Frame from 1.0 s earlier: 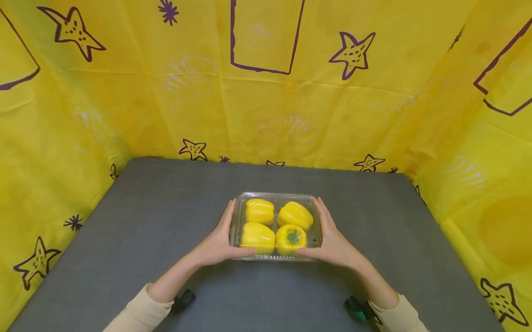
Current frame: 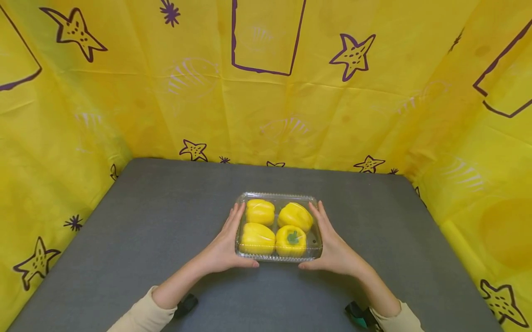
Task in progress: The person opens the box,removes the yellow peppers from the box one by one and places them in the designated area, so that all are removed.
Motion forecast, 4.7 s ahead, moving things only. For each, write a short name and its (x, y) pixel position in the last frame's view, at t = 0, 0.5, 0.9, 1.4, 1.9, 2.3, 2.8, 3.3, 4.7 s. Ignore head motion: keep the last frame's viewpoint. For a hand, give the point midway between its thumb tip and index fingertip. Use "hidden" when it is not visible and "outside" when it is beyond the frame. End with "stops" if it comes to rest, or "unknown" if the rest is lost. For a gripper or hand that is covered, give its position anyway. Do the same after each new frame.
left hand: (248, 234) (247, 231) (248, 228) (250, 226) (250, 228) (247, 228) (242, 228) (240, 229) (235, 232)

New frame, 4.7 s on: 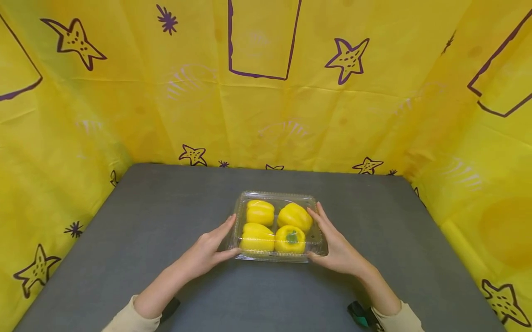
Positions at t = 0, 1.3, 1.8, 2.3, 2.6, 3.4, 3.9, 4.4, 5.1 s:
left hand: (234, 235) (242, 227) (245, 231) (245, 237) stops
right hand: (306, 234) (312, 192) (312, 176) (307, 177) (308, 184) (310, 197) (312, 197) (302, 216) (295, 227)

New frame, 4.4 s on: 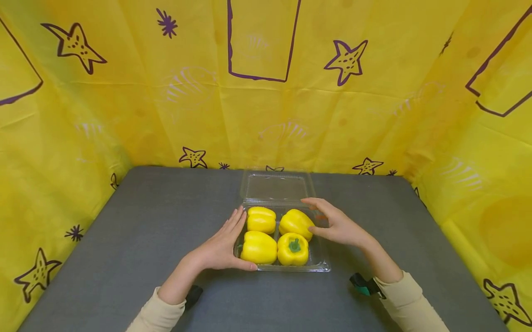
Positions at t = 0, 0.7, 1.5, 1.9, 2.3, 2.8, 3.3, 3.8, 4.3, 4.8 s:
yellow bell pepper: (297, 224) (297, 224) (296, 225) (296, 225) (297, 224) (298, 222) (304, 215) (312, 209) (326, 199) (334, 193)
right hand: (302, 217) (296, 228) (292, 228) (291, 229) (292, 228) (293, 224) (300, 217) (308, 209) (323, 199) (331, 192)

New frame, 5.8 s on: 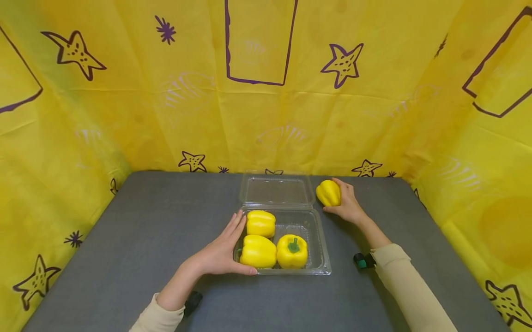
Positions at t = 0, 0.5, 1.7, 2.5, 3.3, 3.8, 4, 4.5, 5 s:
right hand: (327, 194) (326, 195) (339, 194) (324, 202) (296, 237) (291, 248) stops

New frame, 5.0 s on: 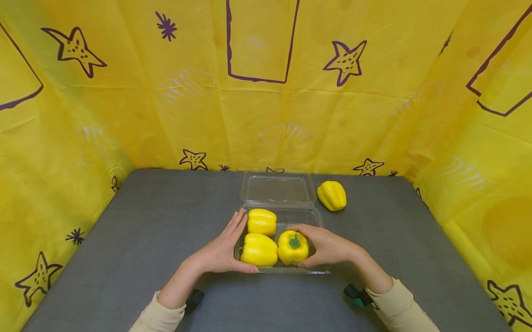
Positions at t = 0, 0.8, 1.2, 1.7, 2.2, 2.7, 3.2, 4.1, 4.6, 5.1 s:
yellow bell pepper: (293, 247) (295, 243) (297, 236) (304, 226) (313, 219) (324, 216) (336, 210) (358, 201) (363, 198) (364, 197)
right hand: (290, 250) (290, 247) (292, 239) (300, 227) (308, 221) (320, 217) (334, 210) (357, 198) (364, 194) (366, 192)

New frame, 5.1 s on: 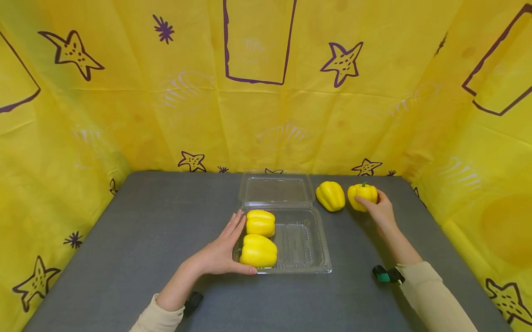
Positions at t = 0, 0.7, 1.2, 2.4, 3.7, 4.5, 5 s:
right hand: (365, 192) (361, 192) (358, 191) (356, 190) (359, 191) (351, 187) (324, 193)

